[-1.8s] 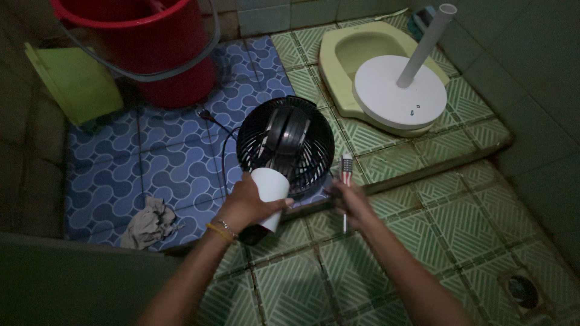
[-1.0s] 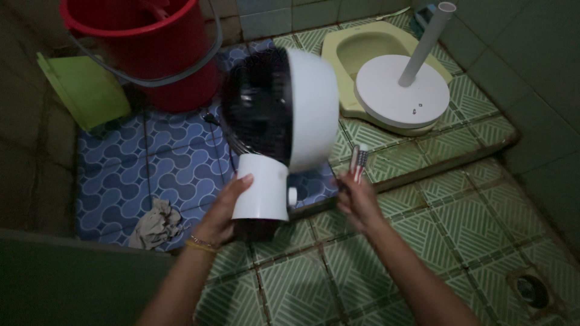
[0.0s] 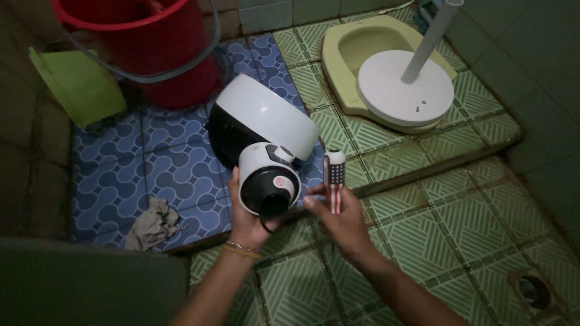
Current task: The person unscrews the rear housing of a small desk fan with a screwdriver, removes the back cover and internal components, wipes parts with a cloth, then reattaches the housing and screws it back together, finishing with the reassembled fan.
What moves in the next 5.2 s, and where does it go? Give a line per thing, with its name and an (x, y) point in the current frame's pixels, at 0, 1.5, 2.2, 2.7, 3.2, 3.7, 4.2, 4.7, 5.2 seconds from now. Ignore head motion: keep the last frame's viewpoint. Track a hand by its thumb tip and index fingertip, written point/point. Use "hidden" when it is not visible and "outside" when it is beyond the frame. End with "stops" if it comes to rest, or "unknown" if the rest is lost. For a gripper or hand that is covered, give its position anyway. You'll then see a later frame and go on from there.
black and white desk fan: (263, 138) (266, 154) (248, 163) (251, 162) (247, 152) (241, 152) stops
flag-patterned screwdriver: (334, 188) (344, 188) (324, 201) (365, 173) (336, 162) (336, 168) (331, 165) (331, 165) (406, 186)
black fan end cap: (271, 192) (311, 200) (302, 216) (308, 212) (299, 197) (286, 195) (280, 196) (285, 196) (287, 189)
left hand: (234, 165)/(271, 157) (270, 175)/(295, 170) (252, 177)/(287, 178) (264, 171)/(291, 176) (255, 159)/(282, 162) (242, 155)/(274, 160) (235, 158)/(271, 163) (240, 157)/(274, 161) (239, 153)/(273, 156)
right hand: (309, 202)/(313, 194) (327, 209)/(336, 190) (323, 220)/(325, 201) (358, 185)/(361, 185) (329, 164)/(335, 163) (333, 173)/(337, 168) (329, 172)/(336, 163) (329, 174)/(335, 166) (391, 194)/(403, 177)

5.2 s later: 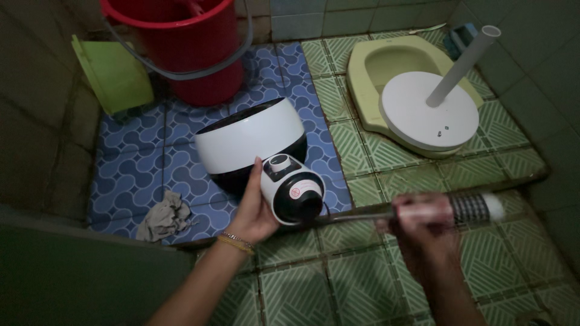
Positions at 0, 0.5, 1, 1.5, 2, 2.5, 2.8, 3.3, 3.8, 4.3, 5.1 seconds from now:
black and white desk fan: (258, 155) (259, 153) (258, 153) (261, 154) (262, 154) (268, 158) (268, 160) (274, 162) (272, 158) stops
flag-patterned screwdriver: (421, 212) (381, 255) (380, 251) (379, 252) (385, 248) (388, 253) (393, 262) (396, 268) (396, 261) stops
black fan end cap: (300, 199) (302, 195) (301, 194) (308, 196) (311, 195) (324, 204) (329, 212) (336, 217) (334, 210) (332, 213) (329, 211)
left hand: (257, 158)/(289, 164) (257, 156)/(292, 163) (258, 157)/(293, 164) (264, 157)/(296, 163) (266, 158)/(297, 164) (278, 165)/(307, 170) (282, 172)/(309, 175) (291, 175)/(310, 178) (288, 172)/(311, 174) (287, 174)/(310, 175) (281, 172)/(309, 173)
right hand: (406, 219)/(419, 202) (348, 249)/(360, 234) (346, 244)/(359, 229) (344, 254)/(368, 225) (379, 267)/(425, 243) (396, 270)/(412, 253) (411, 290)/(420, 269) (410, 292)/(419, 283) (402, 296)/(410, 273) (398, 294)/(415, 279) (416, 297)/(423, 276)

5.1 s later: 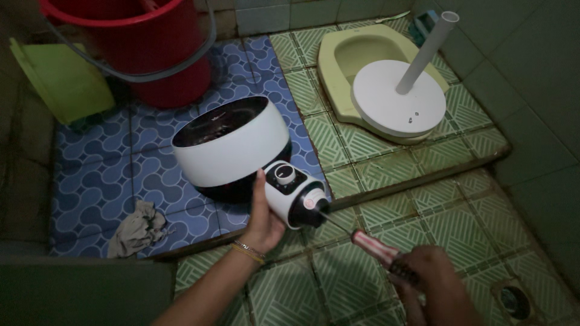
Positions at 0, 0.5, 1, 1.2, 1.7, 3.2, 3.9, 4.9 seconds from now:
black and white desk fan: (243, 158) (240, 157) (243, 158) (246, 159) (241, 157) (240, 157) (237, 157) (231, 155)
flag-patterned screwdriver: (376, 248) (373, 252) (376, 259) (377, 257) (381, 252) (383, 249) (381, 252) (355, 234)
black fan end cap: (309, 206) (306, 205) (312, 210) (315, 212) (309, 206) (310, 205) (308, 204) (292, 199)
left hand: (258, 171)/(286, 170) (253, 172)/(285, 172) (260, 177)/(287, 176) (263, 177)/(287, 175) (257, 175)/(287, 174) (255, 175)/(286, 173) (253, 176)/(285, 174) (237, 169)/(270, 166)
right hand: (398, 281)/(403, 260) (384, 276)/(397, 250) (380, 289)/(406, 258) (401, 275)/(405, 256) (397, 280)/(414, 249) (408, 263)/(429, 224) (396, 280)/(424, 239) (373, 270)/(368, 242)

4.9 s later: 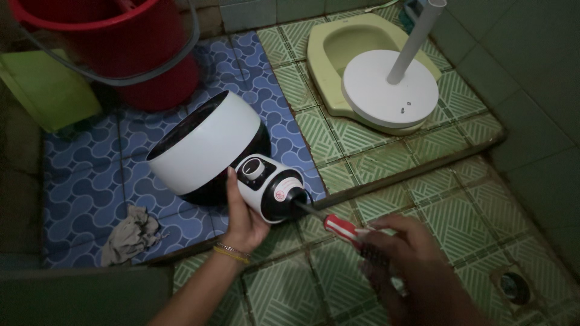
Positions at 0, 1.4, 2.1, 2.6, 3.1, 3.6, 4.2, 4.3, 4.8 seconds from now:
flag-patterned screwdriver: (346, 230) (330, 274) (312, 293) (316, 296) (324, 301) stops
right hand: (367, 265)/(361, 237) (347, 269)/(342, 268) (311, 300)/(317, 290) (301, 287)/(292, 274) (299, 248)/(303, 232) (278, 221)/(289, 177) (295, 219)/(312, 192) (297, 219)/(308, 203) (292, 218)/(301, 204)

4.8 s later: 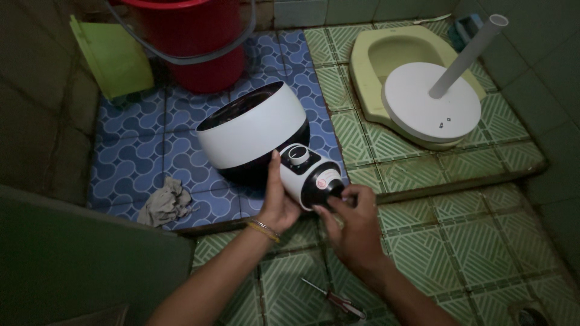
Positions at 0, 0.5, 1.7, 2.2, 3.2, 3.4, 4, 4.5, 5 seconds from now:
black fan end cap: (324, 187) (329, 191) (359, 183) (353, 173) (341, 177) (341, 175) (345, 166) stops
left hand: (273, 155)/(304, 156) (276, 154)/(306, 157) (272, 153)/(300, 155) (263, 153)/(294, 155) (256, 150)/(288, 152) (259, 148)/(292, 151) (259, 142)/(288, 146) stops
right hand: (318, 212)/(330, 200) (322, 215)/(329, 209) (384, 189)/(364, 179) (372, 183)/(358, 187) (366, 182)/(366, 169) (360, 194)/(365, 169) (363, 173)/(365, 156) (334, 263)/(325, 247) (167, 228)/(153, 210)

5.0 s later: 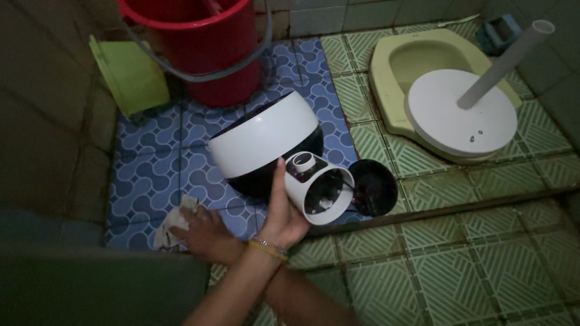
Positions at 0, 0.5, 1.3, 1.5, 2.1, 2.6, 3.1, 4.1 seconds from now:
black fan end cap: (372, 187) (365, 170) (376, 186) (373, 184) (378, 174) (382, 182) (362, 170) (365, 175)
crumpled grey-white cloth: (177, 223) (232, 216) (344, 201) (351, 238) (343, 197) (343, 202) (399, 186) (374, 192)
left hand: (279, 162)/(309, 162) (271, 152)/(302, 150) (285, 158)/(317, 159) (282, 156)/(313, 155) (285, 154)/(316, 153) (291, 156)/(321, 155) (278, 153)/(307, 152) (276, 152)/(308, 150)
right hand: (184, 246)/(170, 227) (257, 267)/(248, 255) (344, 229)/(345, 199) (356, 241)/(362, 219) (341, 206)/(343, 171) (348, 217)/(350, 183) (393, 213)/(390, 176) (369, 212)/(365, 198)

